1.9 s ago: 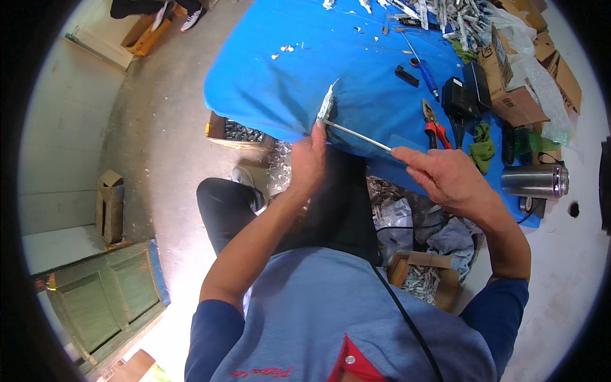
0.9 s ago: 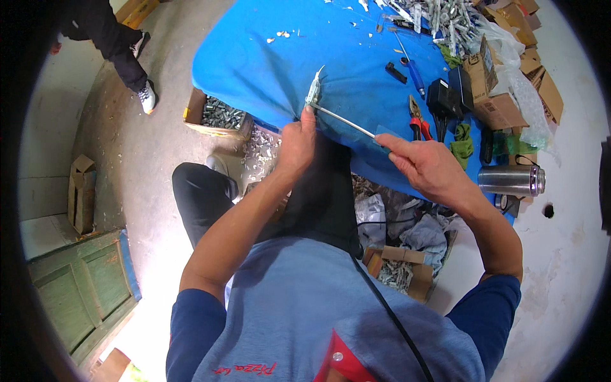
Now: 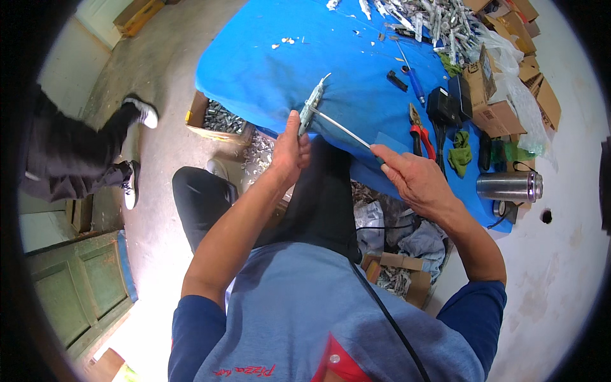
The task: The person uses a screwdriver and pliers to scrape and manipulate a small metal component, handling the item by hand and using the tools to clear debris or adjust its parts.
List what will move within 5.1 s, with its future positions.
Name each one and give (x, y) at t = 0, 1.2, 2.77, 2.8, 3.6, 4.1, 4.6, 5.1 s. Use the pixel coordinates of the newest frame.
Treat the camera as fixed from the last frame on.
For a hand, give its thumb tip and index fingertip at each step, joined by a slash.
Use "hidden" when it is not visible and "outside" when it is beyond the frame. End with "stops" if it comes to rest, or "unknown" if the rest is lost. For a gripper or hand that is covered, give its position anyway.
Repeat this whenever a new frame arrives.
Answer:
teal-handled screwdriver: (368, 146) (360, 146) (360, 125) (362, 122) (343, 151) (362, 131) (342, 155) (345, 149)
left hand: (293, 110)/(296, 140) (291, 107)/(290, 136) (286, 107)/(285, 139) (286, 108)/(284, 139) (286, 107)/(291, 142) (289, 103)/(286, 134) (282, 105)/(284, 126) (283, 103)/(290, 130)
right hand: (386, 169)/(376, 149) (376, 165)/(366, 140) (383, 146)/(368, 128) (385, 140)/(369, 122) (360, 167)/(351, 157) (382, 148)/(371, 133) (358, 185)/(351, 157) (363, 175)/(353, 149)

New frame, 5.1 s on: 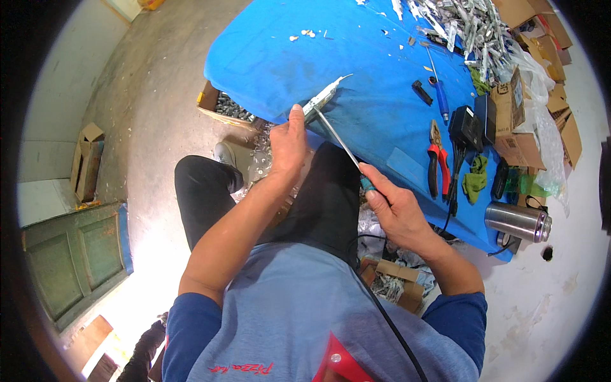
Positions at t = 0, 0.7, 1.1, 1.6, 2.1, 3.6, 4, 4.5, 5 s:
teal-handled screwdriver: (356, 163) (381, 145) (376, 160) (375, 157) (380, 149) (370, 154) (370, 148) (374, 144) (370, 139)
right hand: (371, 194)/(364, 164) (403, 157)/(385, 144) (396, 186)/(387, 163) (399, 182)/(387, 161) (405, 164)/(386, 154) (394, 173)/(382, 159) (390, 174)/(379, 154) (400, 171)/(387, 153) (394, 160)/(378, 143)

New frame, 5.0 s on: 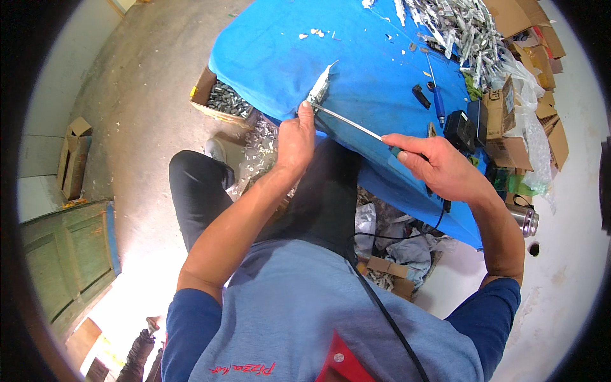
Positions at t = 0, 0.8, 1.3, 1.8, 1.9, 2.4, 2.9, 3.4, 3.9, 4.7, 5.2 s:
teal-handled screwdriver: (378, 138) (375, 136) (372, 142) (374, 140) (367, 148) (370, 136) (350, 157) (372, 153) (376, 155) (379, 153) (410, 159)
small silver-white metal component: (318, 91) (312, 86) (311, 87) (305, 85) (305, 86) (309, 86) (313, 86) (319, 91) (321, 95) (325, 94) (327, 101)
right hand: (401, 158)/(385, 142) (396, 157)/(381, 137) (389, 159)/(377, 143) (394, 149)/(375, 141) (387, 155)/(369, 147) (386, 152)/(377, 138) (366, 169)/(352, 161) (387, 169)/(378, 154) (390, 172)/(382, 154) (392, 178)/(386, 153) (423, 188)/(423, 162)

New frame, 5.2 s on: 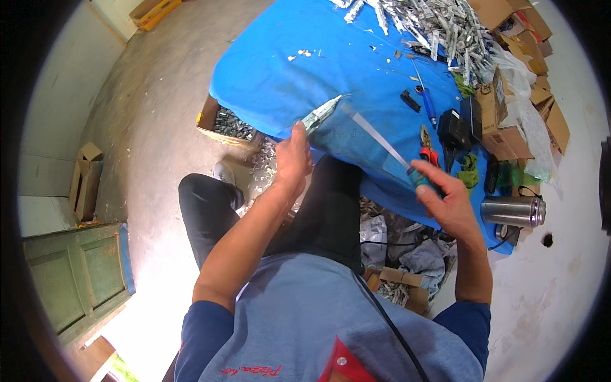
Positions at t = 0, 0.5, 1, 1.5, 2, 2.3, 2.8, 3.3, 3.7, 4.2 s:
teal-handled screwdriver: (401, 161) (374, 93) (385, 103) stops
small silver-white metal component: (319, 116) (323, 118) (319, 123) (321, 191) (361, 226) (393, 246) (396, 263) (391, 257) stops
left hand: (299, 121)/(297, 148) (308, 128)/(306, 160) (313, 149)/(316, 174) (280, 171)/(300, 202) (353, 233)/(342, 247) (390, 254)/(368, 266) (389, 272)/(365, 280) (384, 263)/(362, 274) stops
right hand: (417, 188)/(415, 163) (372, 114)/(385, 108) (320, 125)/(334, 121) (330, 188)/(327, 178) (370, 231)/(367, 218) (400, 250)/(400, 237) (400, 265)/(413, 256) (397, 266)/(392, 263) (394, 263)/(392, 258) (393, 257)/(400, 260)

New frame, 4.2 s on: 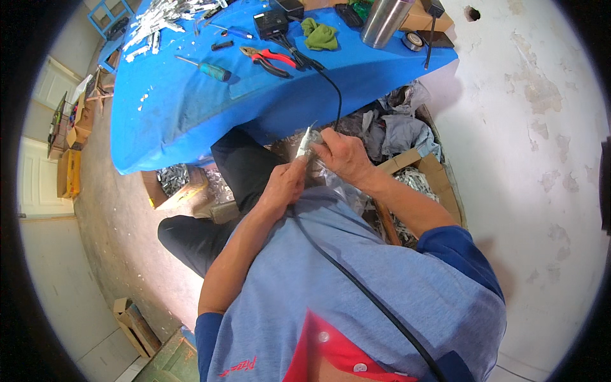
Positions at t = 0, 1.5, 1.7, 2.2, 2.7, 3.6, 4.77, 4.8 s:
small silver-white metal component: (305, 147) (293, 170) (294, 175) (284, 178) (285, 180) (290, 183) (283, 191) (283, 192)
left hand: (303, 155)/(297, 180) (304, 177)/(297, 192) (305, 181)/(299, 192) (297, 182)/(292, 191) (295, 181)/(289, 188) (297, 186)/(290, 189) (290, 195)/(287, 196) (290, 195)/(287, 197)
right hand: (313, 146)/(326, 143) (307, 163)/(301, 154) (305, 173)/(306, 163) (286, 173)/(303, 169) (288, 176)/(302, 168) (300, 182)/(308, 175) (292, 190)/(298, 180) (291, 190)/(298, 179)

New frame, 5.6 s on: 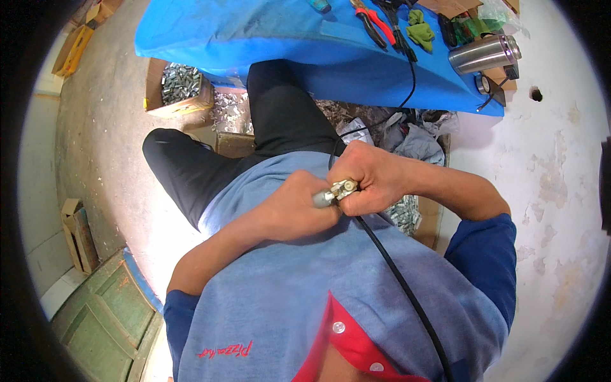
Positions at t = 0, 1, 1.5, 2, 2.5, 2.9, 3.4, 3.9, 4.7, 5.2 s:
small silver-white metal component: (335, 193) (325, 149) (330, 132) (344, 111) (347, 140) (331, 141) (328, 140) (327, 132) (285, 117) (267, 116)
red and black pliers: (371, 20) (371, 20) (371, 20) (371, 20) (371, 20) (371, 20) (371, 20) (371, 20) (366, 19) (354, 108)
left hand: (337, 211)/(325, 214) (341, 158)/(330, 172) (338, 124)/(324, 161) (347, 101)/(336, 145) (370, 155)/(353, 165) (355, 151)/(342, 160) (348, 146)/(343, 153) (346, 135)/(337, 147) (304, 113)/(298, 135) (284, 109)/(282, 132)
right hand: (345, 205)/(352, 194) (337, 151)/(333, 139) (337, 137)/(333, 128) (392, 124)/(381, 117) (385, 147)/(376, 126) (347, 142)/(343, 122) (340, 137)/(342, 123) (344, 123)/(340, 120) (360, 33)/(377, 25) (374, 131)/(328, 120)

